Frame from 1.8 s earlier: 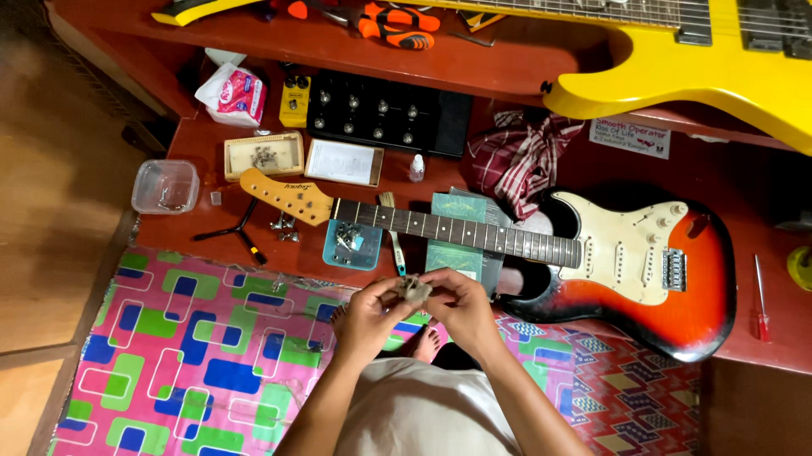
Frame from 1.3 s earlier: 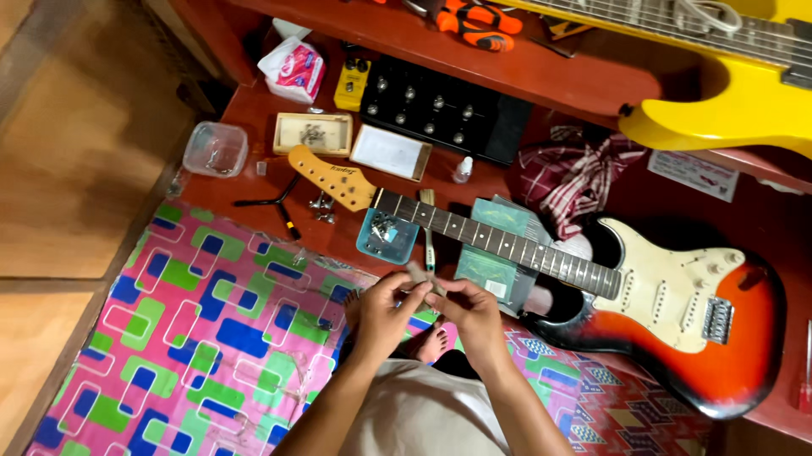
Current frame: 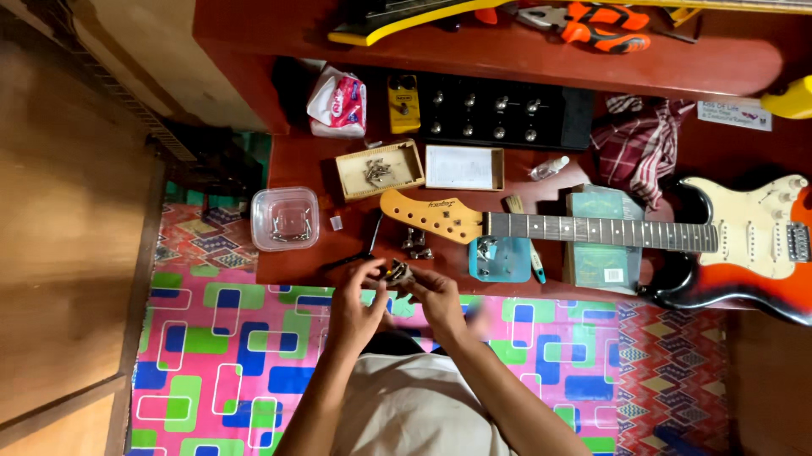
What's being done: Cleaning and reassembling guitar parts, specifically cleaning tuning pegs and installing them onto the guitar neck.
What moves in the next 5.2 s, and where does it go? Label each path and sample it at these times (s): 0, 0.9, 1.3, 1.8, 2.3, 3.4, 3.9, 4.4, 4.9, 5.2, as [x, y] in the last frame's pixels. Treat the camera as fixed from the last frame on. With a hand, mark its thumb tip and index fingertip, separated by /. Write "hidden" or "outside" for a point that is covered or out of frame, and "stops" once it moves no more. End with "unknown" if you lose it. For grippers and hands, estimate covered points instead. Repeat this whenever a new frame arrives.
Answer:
small grey-brown cleaning cloth: [398, 275] [405, 278] [443, 316] [609, 204] hidden [574, 173] stops
small clear spray bottle with white nozzle: [548, 168] [548, 168] [548, 168] [548, 168] [548, 168] [686, 234] [640, 262] [600, 266] [519, 286] [525, 275]
left hand: [382, 284]/[383, 262] [401, 272]/[403, 268] [399, 261]/[398, 259] [433, 278]/[453, 242] [496, 261]/[501, 258] [481, 258]/[479, 264] [496, 262]/[494, 267] [486, 267]/[480, 268] [502, 250]/[483, 250] [498, 247]/[491, 248]
right hand: [401, 282]/[404, 269] [410, 282]/[409, 276] [447, 326]/[448, 323] [613, 220]/[618, 212] [557, 186]/[572, 146] [699, 242]/[686, 192] [654, 271]/[637, 222] [595, 278]/[598, 236] [509, 297]/[507, 273] [521, 284]/[516, 261]

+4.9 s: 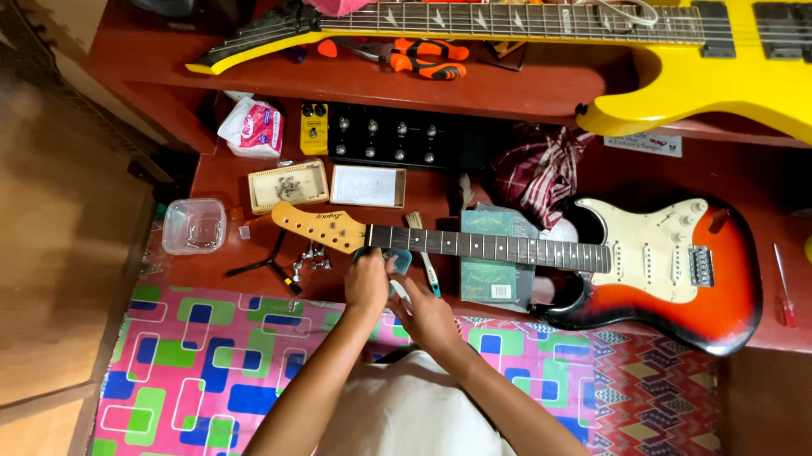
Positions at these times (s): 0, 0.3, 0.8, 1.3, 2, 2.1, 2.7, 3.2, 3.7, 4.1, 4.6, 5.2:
small clear spray bottle with white nozzle: [402, 294] [404, 282] [421, 274] [414, 263] [405, 268] [409, 268] [396, 258] [404, 261] [404, 259] [417, 258] [416, 247] [380, 260]
chrome tuning peg: [390, 262] [388, 262] [386, 260] [385, 253] [378, 245] [379, 247] [374, 240] [379, 240] [381, 234] [394, 240] [381, 257] [361, 242]
left hand: [396, 260]/[382, 261] [388, 257]/[384, 258] [378, 259]/[380, 267] [384, 253]/[375, 255] [383, 258]/[373, 234] [387, 263]/[374, 238] [373, 256]/[364, 228] [382, 257]/[372, 222] [374, 239]/[368, 234] [376, 240]/[382, 224] [391, 264]/[388, 247] [360, 248]/[371, 236]
right hand: [391, 303]/[389, 280] [397, 290]/[396, 268] [417, 281]/[409, 242] [402, 279]/[407, 233] [393, 280]/[407, 236] [398, 283]/[409, 235] [387, 272]/[385, 236] [395, 274]/[392, 242] [394, 264]/[393, 235] [404, 262]/[413, 228] [393, 248]/[413, 218] [378, 269]/[365, 235]

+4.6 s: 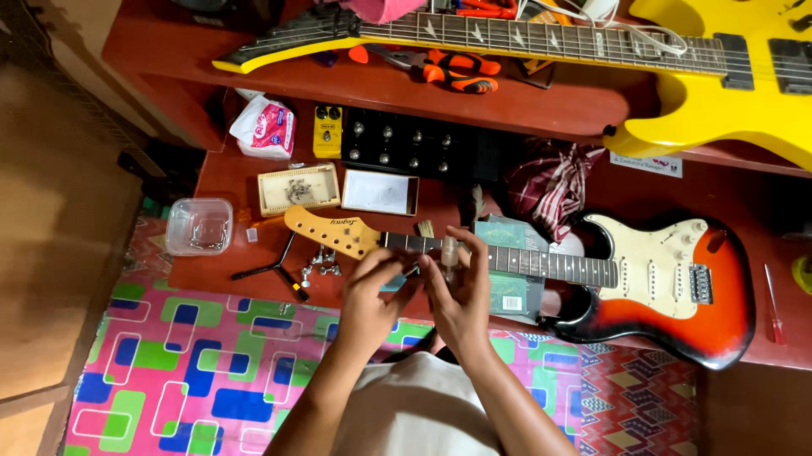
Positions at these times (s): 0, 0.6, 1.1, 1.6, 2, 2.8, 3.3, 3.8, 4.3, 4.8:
small grey-brown cleaning cloth: [477, 201] [477, 201] [477, 201] [477, 201] [477, 201] [477, 201] [477, 201] [477, 201] [489, 203] [498, 267]
small clear spray bottle with white nozzle: [449, 260] [413, 272] [430, 263] [471, 204] [454, 196] stops
chrome tuning peg: [412, 269] [391, 253] [411, 273] [382, 252] [378, 272] [325, 321] [298, 289] [320, 294] [403, 262] [490, 271]
left hand: [422, 276]/[420, 258] [390, 259]/[401, 247] [407, 264]/[423, 249] [383, 252]/[390, 242] [367, 279]/[373, 270] [321, 303]/[319, 299] [301, 282]/[304, 279] [318, 292]/[325, 285] [404, 263]/[407, 250] [487, 268]/[483, 257]
right hand: [426, 260]/[447, 230] [409, 280]/[400, 247] [432, 278]/[414, 253] [457, 204]/[459, 188] [445, 200]/[448, 190] [347, 340]/[348, 332] [311, 324]/[317, 309] [387, 288]/[385, 287] [490, 198]/[494, 202] [524, 266]/[509, 264]

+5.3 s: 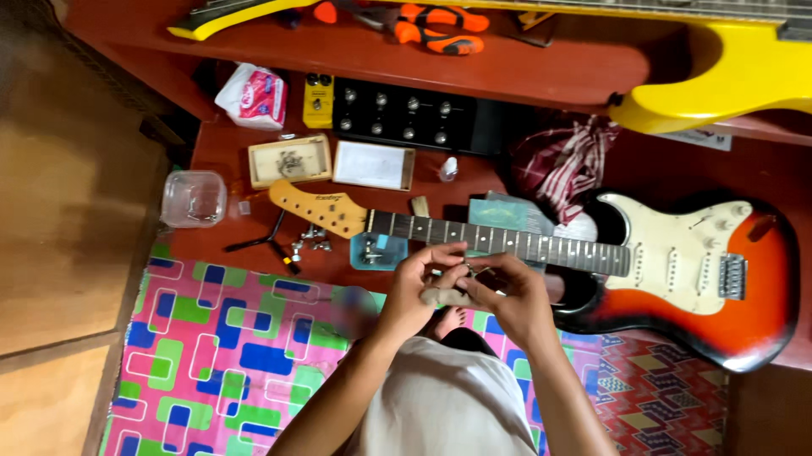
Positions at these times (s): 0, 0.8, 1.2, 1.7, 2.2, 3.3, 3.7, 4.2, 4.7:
small grey-brown cleaning cloth: [448, 295] [376, 314] [393, 335] [438, 324] hidden hidden [450, 381] [536, 365] [476, 316]
chrome tuning peg: [467, 271] hidden hidden [483, 335] [520, 361] outside outside [556, 374] [482, 322]
left hand: [465, 266]/[462, 258] [380, 307]/[382, 301] [382, 342]/[401, 320] [424, 309]/[436, 305] [403, 352]/[405, 353] [455, 343]/[465, 333] [443, 379]/[450, 373] [538, 388]/[543, 349] [472, 348]/[482, 326]
right hand: [460, 288]/[468, 263] [390, 310]/[396, 306] [414, 331]/[421, 331] [484, 334]/[490, 327] [520, 357]/[519, 354] outside outside [563, 377]/[566, 370] [482, 334]/[483, 323]

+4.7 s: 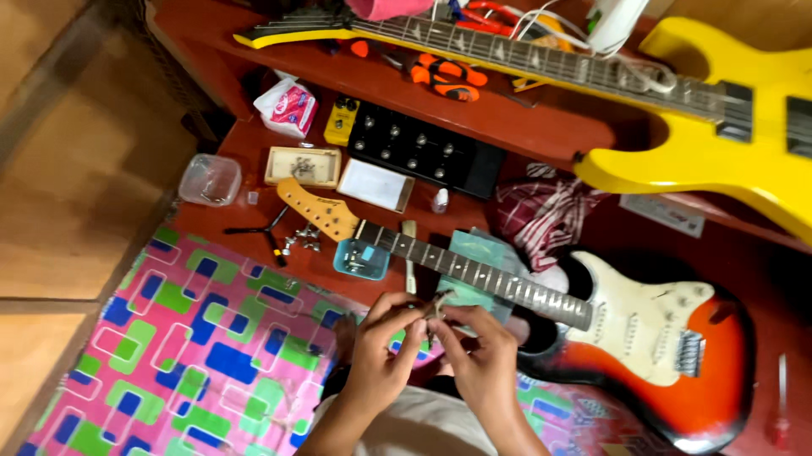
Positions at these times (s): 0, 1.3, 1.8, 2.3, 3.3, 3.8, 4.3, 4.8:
small grey-brown cleaning cloth: [434, 308] [302, 194] [285, 195] [281, 195] [307, 237] [358, 244] [347, 272] [287, 258]
chrome tuning peg: [436, 309] [306, 207] [283, 183] [282, 192] [315, 249] [362, 241] [353, 277] [295, 260]
left hand: [420, 322]/[435, 310] [290, 202]/[283, 223] [261, 205]/[296, 204] [278, 210]/[287, 206] [295, 251]/[315, 225] [346, 266]/[357, 243] [341, 272]/[341, 261] [286, 255]/[288, 249]
right hand: [435, 323]/[439, 316] [306, 226]/[308, 211] [283, 201]/[282, 194] [286, 215]/[280, 190] [320, 247]/[320, 249] [368, 251]/[373, 252] [349, 290]/[356, 274] [294, 267]/[300, 261]

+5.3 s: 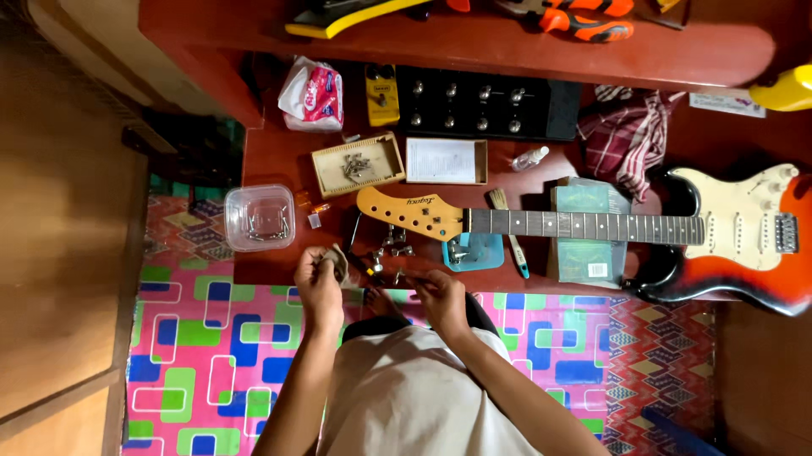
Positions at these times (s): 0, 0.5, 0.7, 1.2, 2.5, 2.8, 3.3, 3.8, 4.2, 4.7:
small grey-brown cleaning cloth: [335, 262] [350, 297] [363, 303] [365, 300] [417, 321] [418, 315] hidden hidden hidden hidden
small clear spray bottle with white nozzle: [529, 158] [529, 158] [529, 158] [529, 158] [529, 158] [529, 158] [529, 158] [529, 158] [532, 167] [597, 220]
chrome tuning peg: [455, 253] [455, 253] [455, 253] [455, 253] [458, 258] [459, 253] [464, 255] [504, 228] [476, 213] [541, 198]
left hand: [327, 264]/[333, 261] [342, 282]/[343, 276] [346, 290]/[340, 262] [371, 294]/[377, 282] [413, 306]/[432, 290] [416, 293]/[431, 285] [448, 275]/[444, 254] [501, 232]/[508, 219] [481, 214]/[487, 203] [548, 201]/[555, 193]
right hand: [406, 280]/[407, 272] [406, 278]/[404, 272] [403, 279]/[401, 273] [402, 276]/[405, 267] [472, 260]/[474, 262] [469, 259]/[475, 263] [476, 270]/[477, 265] [516, 233]/[522, 248] [526, 175]/[539, 155] [590, 227]/[589, 178]

